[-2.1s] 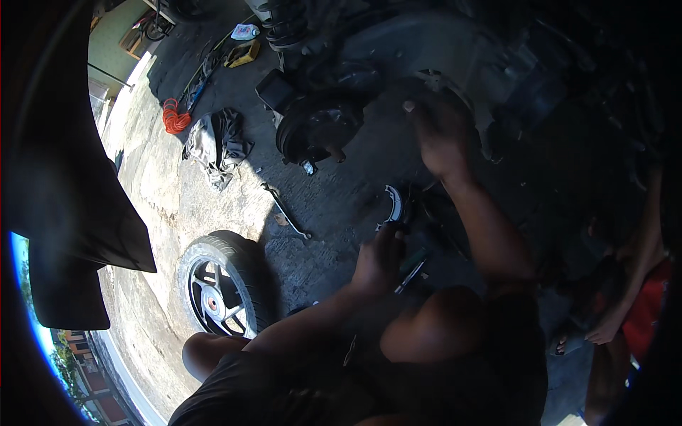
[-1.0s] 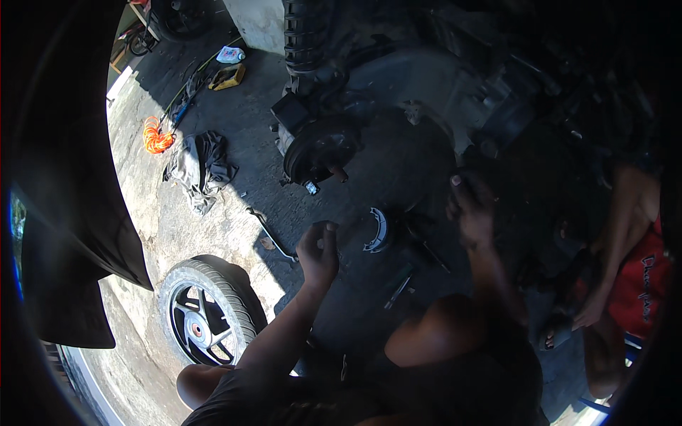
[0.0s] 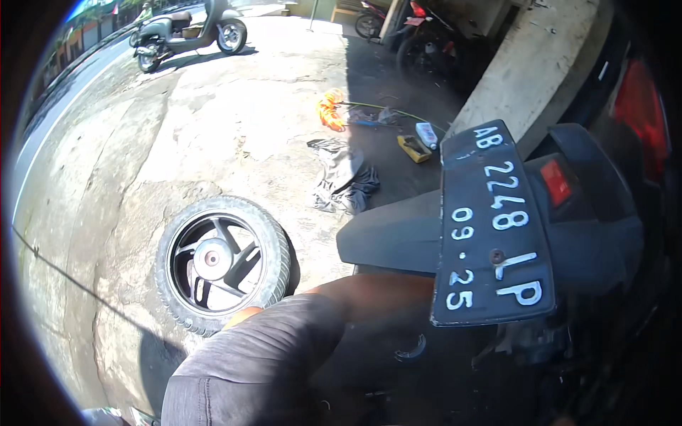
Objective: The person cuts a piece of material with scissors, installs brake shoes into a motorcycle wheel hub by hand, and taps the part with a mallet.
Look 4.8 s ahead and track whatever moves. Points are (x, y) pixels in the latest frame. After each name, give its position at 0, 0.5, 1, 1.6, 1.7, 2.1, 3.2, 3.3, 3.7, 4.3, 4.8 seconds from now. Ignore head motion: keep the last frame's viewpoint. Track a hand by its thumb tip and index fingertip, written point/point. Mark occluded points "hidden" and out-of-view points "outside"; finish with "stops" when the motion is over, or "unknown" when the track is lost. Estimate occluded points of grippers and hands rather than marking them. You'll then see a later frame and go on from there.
left hand: (453, 311)/(467, 284) (375, 346)/(382, 327) (107, 348)/(99, 338) unknown
right hand: (448, 381)/(454, 375) (426, 320)/(432, 308) outside (413, 151)/(434, 162) (392, 249)/(413, 250) (315, 97)/(329, 114) (331, 33)/(329, 36) (354, 29)/(359, 34) (373, 30)/(380, 32) (379, 26)/(380, 30) (404, 32)/(405, 36)

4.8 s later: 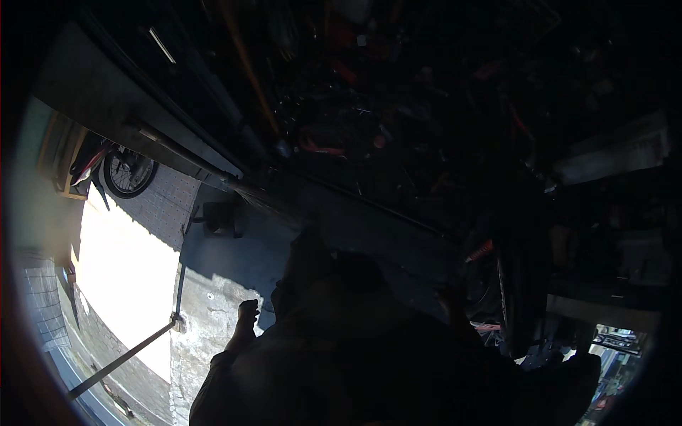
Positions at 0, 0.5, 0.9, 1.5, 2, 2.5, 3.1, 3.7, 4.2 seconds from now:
left hand: (255, 299)/(257, 302) (293, 155)/(291, 151) (364, 129)/(364, 128) (384, 144)/(381, 140) (342, 141)/(339, 140) (355, 115)/(350, 109) (363, 147)/(358, 137) (359, 157)/(351, 153) (355, 169)/(351, 168)
right hand: (433, 291)/(435, 287) (448, 208)/(451, 204) (397, 130)/(398, 129) (367, 153)/(366, 153) (359, 159)/(358, 159) (356, 153)/(354, 156) (353, 159)/(353, 162) (356, 154)/(357, 155) (356, 165)/(352, 162)

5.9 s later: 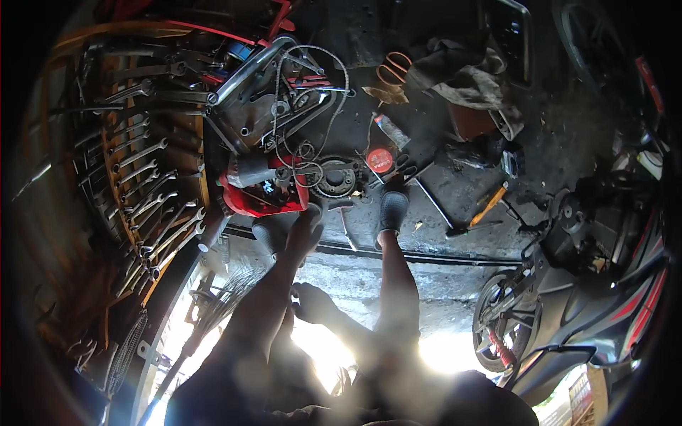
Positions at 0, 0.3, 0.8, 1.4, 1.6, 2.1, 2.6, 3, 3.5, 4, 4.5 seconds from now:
orange-handled scissors: (391, 77) (391, 77) (401, 122) (329, 223) (320, 227) (328, 222) (327, 243) (323, 277) outside outside outside
cut-open blue and black can with gold interior: (241, 50) (241, 50) (241, 50) (241, 50) (241, 50) (246, 46) (235, 130) (167, 289) hidden hidden hidden
crumpled brown paper: (386, 95) (388, 109) (391, 131) (386, 131) (386, 131) (386, 131) (386, 131) (386, 131) (386, 131) hidden hidden
left hand: (322, 229)/(317, 219) (388, 100)/(391, 84) (401, 152)/(386, 126) (310, 158)/(311, 155) (261, 51)/(239, 61) (272, 40)/(238, 50) (258, 135)/(233, 125) (155, 279)/(162, 240) unknown
right hand: (294, 303)/(295, 287) (301, 314)/(300, 298) (337, 287)/(344, 264) (330, 249)/(334, 228) (338, 261)/(343, 240) (353, 256)/(356, 234) (341, 263)/(340, 250) (335, 289)/(344, 276) outside outside outside

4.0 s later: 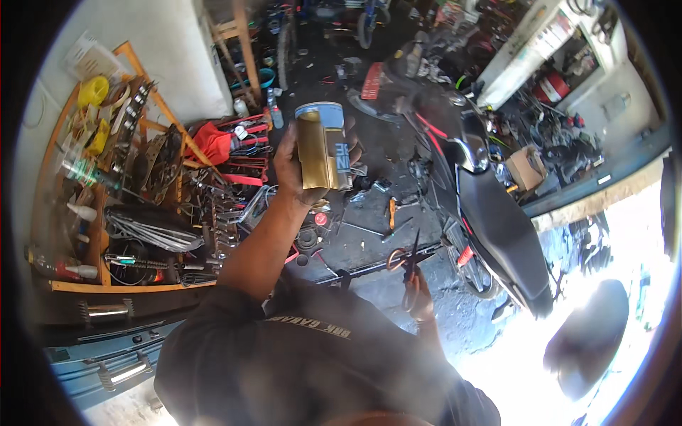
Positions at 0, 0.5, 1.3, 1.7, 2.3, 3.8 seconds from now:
orange-handled scissors: (410, 264) (463, 314) (464, 298) (458, 273) (464, 268) (461, 281)
cut-open blue and black can with gold interior: (323, 146) (485, 197) (482, 209) (476, 223) (493, 230) (497, 248)
left hand: (287, 120)/(340, 111) (448, 141)/(486, 155) (490, 175)/(491, 173) (486, 194)/(482, 175) (496, 205)/(491, 192) (496, 222)/(493, 199)
right hand: (409, 283)/(407, 268) (453, 314)/(468, 303) (450, 310)/(447, 293) (436, 282)/(456, 249) (446, 267)/(475, 238) (448, 274)/(453, 254)

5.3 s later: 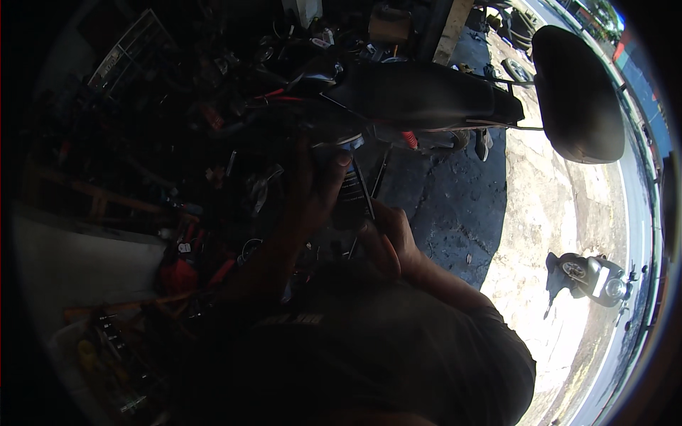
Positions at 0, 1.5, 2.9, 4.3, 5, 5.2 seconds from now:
orange-handled scissors: (372, 216) (380, 219) (386, 226) (373, 220) (345, 221) (308, 231)
cut-open blue and black can with gold interior: (347, 181) (325, 190) (338, 210) (339, 182) (302, 193) (254, 215)
left hand: (341, 156)/(321, 127) (316, 148)/(334, 145) (353, 190)/(347, 168) (322, 164)/(306, 139) (289, 182)/(273, 157) (243, 208)/(226, 194)
right hand: (354, 224)/(351, 214) (379, 246)/(374, 230) (370, 236)/(383, 236) (361, 226)/(366, 211) (328, 235)/(339, 219) (293, 245)/(297, 231)

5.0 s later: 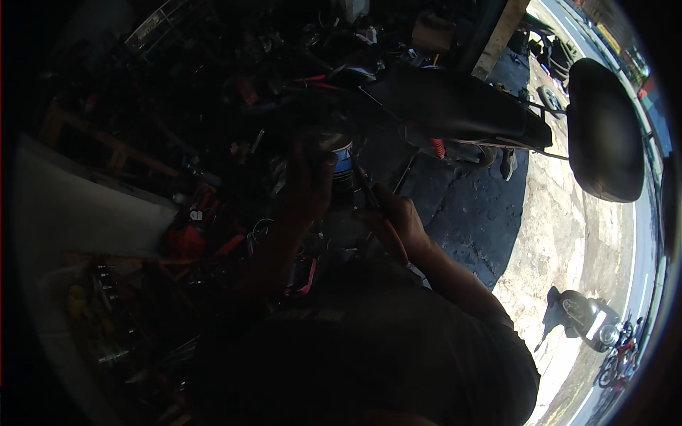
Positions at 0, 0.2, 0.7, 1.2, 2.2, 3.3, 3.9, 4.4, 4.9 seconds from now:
orange-handled scissors: (375, 206) (334, 210) (288, 228) (260, 225) (293, 212) (325, 167) (340, 192) (318, 200) (317, 192)
cut-open blue and black can with gold interior: (339, 170) (285, 184) (245, 212) (230, 198) (234, 184) (271, 173) (245, 133) (268, 139) (266, 137)
left hand: (329, 156)/(316, 130) (275, 175)/(260, 158) (236, 205)/(221, 197) (235, 193)/(215, 181) (205, 175)/(193, 166) (252, 179)/(239, 157) (223, 143)/(221, 131) (236, 127)/(234, 117) (219, 120)/(243, 108)
right hand: (357, 215)/(368, 204) (318, 220)/(323, 208) (275, 239)/(282, 222) (263, 237)/(264, 215) (284, 235)/(275, 206) (311, 180)/(306, 170) (329, 222)/(325, 196) (305, 230)/(307, 209) (301, 219)/(309, 200)

